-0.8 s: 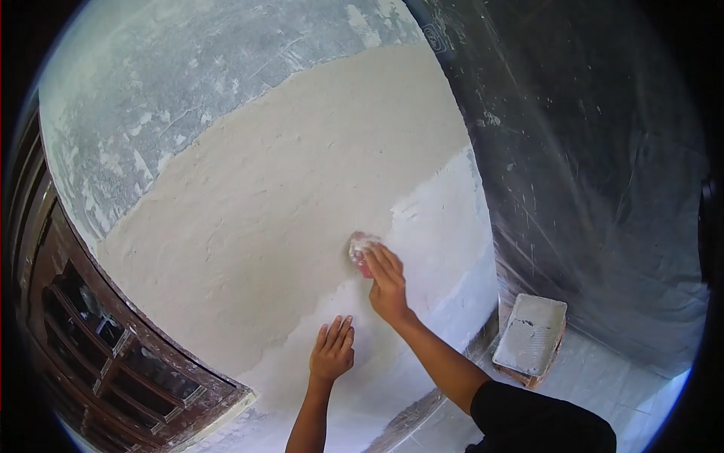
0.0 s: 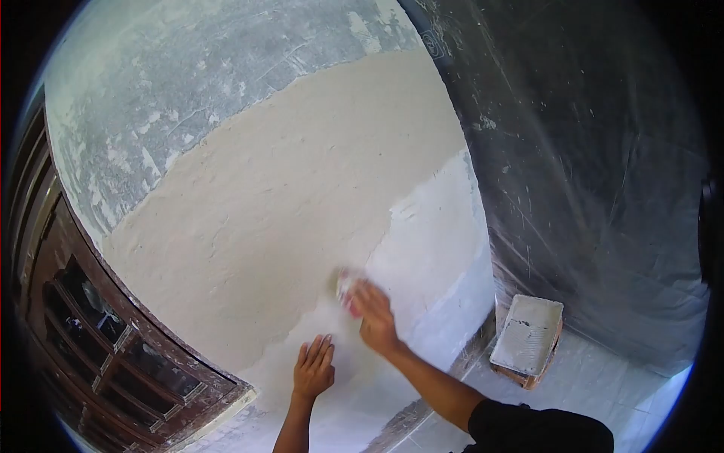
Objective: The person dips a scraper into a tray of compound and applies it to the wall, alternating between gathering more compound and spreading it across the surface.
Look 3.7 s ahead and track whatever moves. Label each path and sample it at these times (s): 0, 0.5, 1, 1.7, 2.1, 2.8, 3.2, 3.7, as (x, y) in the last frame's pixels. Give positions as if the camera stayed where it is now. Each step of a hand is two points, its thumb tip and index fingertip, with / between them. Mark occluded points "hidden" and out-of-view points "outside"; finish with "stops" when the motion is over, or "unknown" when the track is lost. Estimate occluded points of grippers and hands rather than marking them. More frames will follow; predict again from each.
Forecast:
red plaster-covered scraper: (350, 292) (352, 279) (352, 276) (368, 246) (343, 305) (374, 252) (345, 305) (324, 335)
right hand: (363, 309)/(351, 291) (368, 299)/(356, 281) (368, 297)/(358, 277) (380, 269)/(369, 246) (363, 319)/(346, 311) (387, 273)/(375, 253) (361, 321)/(346, 309) (339, 346)/(321, 333)

